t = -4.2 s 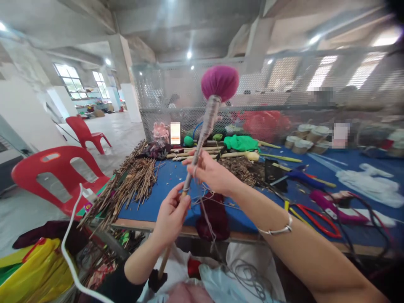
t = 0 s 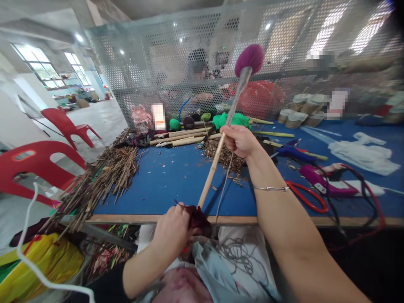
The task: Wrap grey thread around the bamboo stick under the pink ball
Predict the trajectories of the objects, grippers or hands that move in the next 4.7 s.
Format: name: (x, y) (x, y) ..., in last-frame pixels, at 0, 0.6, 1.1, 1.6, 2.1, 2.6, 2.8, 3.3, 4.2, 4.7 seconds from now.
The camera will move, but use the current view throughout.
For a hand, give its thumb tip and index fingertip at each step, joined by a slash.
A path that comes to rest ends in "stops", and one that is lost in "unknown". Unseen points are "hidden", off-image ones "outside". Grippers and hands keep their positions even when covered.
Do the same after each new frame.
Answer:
bamboo stick with pink ball: (222, 140) (228, 142) (217, 143) (192, 152) (187, 154) (190, 154) (190, 151) (184, 150) stops
grey thread: (224, 185) (227, 187) (221, 180) (211, 188) (206, 183) (208, 184) (206, 182) (204, 182) (202, 174) (202, 177)
loose maroon cloth: (189, 215) (172, 220) (164, 163) (159, 163) stops
left hand: (194, 227)/(188, 216) (156, 220)/(165, 215) (146, 169)/(147, 151) (198, 155)/(192, 163) (194, 156)/(190, 161) (196, 157)/(190, 165) (192, 155)/(193, 164) (189, 153)/(187, 160) (190, 155)/(192, 161) (186, 154)/(189, 158)
right hand: (222, 129)/(224, 134) (228, 131)/(227, 135) (216, 134)/(216, 139) (190, 147)/(193, 152) (185, 149)/(188, 152) (184, 150)/(189, 153) (186, 147)/(187, 152) stops

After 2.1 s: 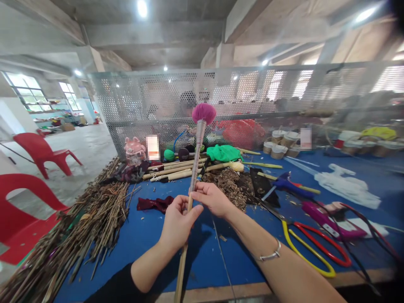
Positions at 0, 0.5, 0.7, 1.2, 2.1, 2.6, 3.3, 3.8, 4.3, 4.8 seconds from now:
bamboo stick with pink ball: (191, 199) (193, 199) (193, 195) (186, 193) (188, 190) (187, 192) (185, 196) (183, 196) (186, 194) (186, 196)
grey thread: (218, 241) (220, 242) (218, 240) (213, 236) (209, 224) (210, 230) (215, 236) (207, 237) (209, 233) (213, 236)
left hand: (199, 202)/(193, 206) (201, 203)/(194, 211) (197, 200)/(197, 209) (192, 196)/(189, 203) (194, 200)/(194, 204) (190, 199)/(191, 201) (189, 194)/(190, 199) (182, 193)/(185, 202) (189, 194)/(190, 205) (189, 194)/(188, 203)
right hand: (189, 195)/(191, 196) (189, 196)/(192, 196) (191, 194)/(190, 196) (183, 191)/(185, 193) (187, 189)/(186, 192) (186, 190)/(185, 194) (187, 192)/(188, 193) (183, 194)/(179, 195) (185, 191)/(184, 193) (185, 190)/(187, 193)

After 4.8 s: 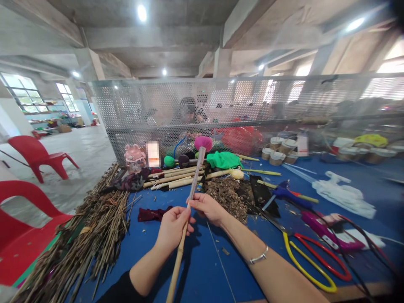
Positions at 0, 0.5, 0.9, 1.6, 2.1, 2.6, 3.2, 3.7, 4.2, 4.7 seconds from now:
grey thread: (217, 251) (217, 255) (219, 257) (218, 258) (218, 259) (218, 259) (217, 259) (217, 261) stops
left hand: (192, 207)/(190, 214) (195, 212)/(192, 215) (197, 219)/(189, 220) (196, 214)/(194, 218) (198, 218)/(190, 220) (197, 218)/(190, 221) (194, 212)/(191, 216) stops
right hand: (188, 203)/(189, 204) (187, 204)/(188, 206) (185, 208)/(189, 208) (187, 204)/(188, 207) (185, 207)/(189, 208) (185, 205)/(189, 207) (186, 204)/(188, 207) (186, 204)/(190, 208) (185, 205)/(191, 209) (184, 208)/(190, 214)

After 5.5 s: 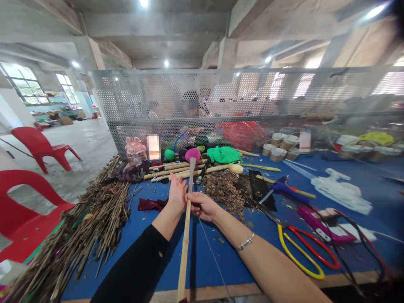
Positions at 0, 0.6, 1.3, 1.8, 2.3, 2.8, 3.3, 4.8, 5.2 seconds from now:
bamboo stick with pink ball: (189, 205) (188, 203) (192, 205) (191, 206) (190, 206) (189, 206) (192, 207) (175, 200) (176, 199)
grey thread: (213, 252) (213, 249) (213, 252) (214, 252) (214, 253) (214, 252) (214, 253) (194, 233) (191, 228)
left hand: (171, 173)/(184, 175) (195, 202)/(192, 208) (196, 202)/(194, 209) (195, 201)/(194, 209) (195, 201)/(192, 209) (195, 201)/(193, 209) (198, 205)/(193, 212) (178, 189)/(181, 199) (178, 189)/(181, 200)
right hand: (187, 195)/(188, 202) (185, 193)/(189, 201) (189, 195)/(191, 199) (188, 196)/(190, 200) (188, 197)/(191, 201) (187, 196)/(192, 201) (187, 195)/(191, 201) (199, 164)/(202, 166) (199, 133)/(200, 137)

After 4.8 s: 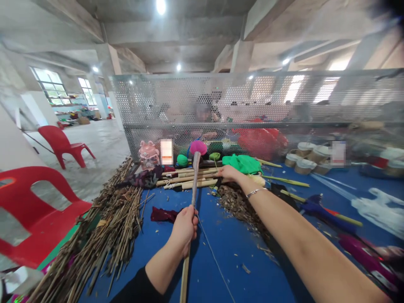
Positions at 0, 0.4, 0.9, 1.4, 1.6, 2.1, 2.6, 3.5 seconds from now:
grey thread: (215, 258) (210, 250) (209, 248) (210, 252) (210, 252) (209, 252) (209, 251) (211, 260)
light green yarn strand: (218, 171) (217, 163) (214, 170) (211, 176) (209, 165) (215, 149) (217, 142) (202, 198)
left hand: (195, 202)/(198, 213) (195, 202)/(198, 214) (193, 201)/(196, 212) (190, 203)/(194, 211) (189, 203)/(194, 211) (188, 203)/(193, 211) (187, 202)/(192, 210) (187, 200)/(191, 208)
right hand: (215, 173)/(218, 175) (216, 140)/(218, 144) (211, 154)/(215, 155) (209, 182)/(212, 180) (208, 164)/(214, 166) (207, 121)/(211, 123) (221, 93)/(223, 95) (215, 190)/(211, 186)

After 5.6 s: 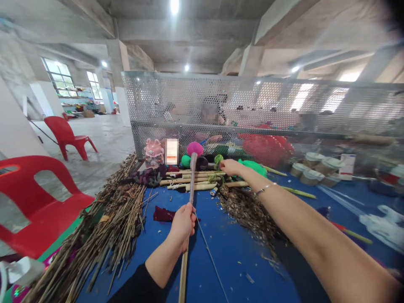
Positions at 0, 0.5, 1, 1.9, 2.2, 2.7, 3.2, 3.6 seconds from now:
bamboo stick with pink ball: (190, 210) (190, 212) (190, 212) (196, 216) (197, 218) (201, 220) stops
grey thread: (211, 258) (214, 264) (213, 265) (219, 279) (232, 283) (239, 284) (228, 288) (222, 289)
light green yarn strand: (218, 174) (220, 183) (210, 178) (217, 172) stops
left hand: (191, 202)/(195, 211) (191, 203)/(194, 211) (191, 202)/(194, 211) (199, 205)/(200, 217) (202, 207)/(202, 218) (211, 215)/(203, 219) (209, 209)/(202, 213) (210, 211)/(204, 215)
right hand: (218, 169)/(219, 169) (230, 194)/(231, 197) (215, 187)/(210, 187) (206, 201)/(204, 191) (203, 222)/(203, 219) (210, 218)/(210, 222) (216, 216)/(215, 206) (212, 219)/(212, 198)

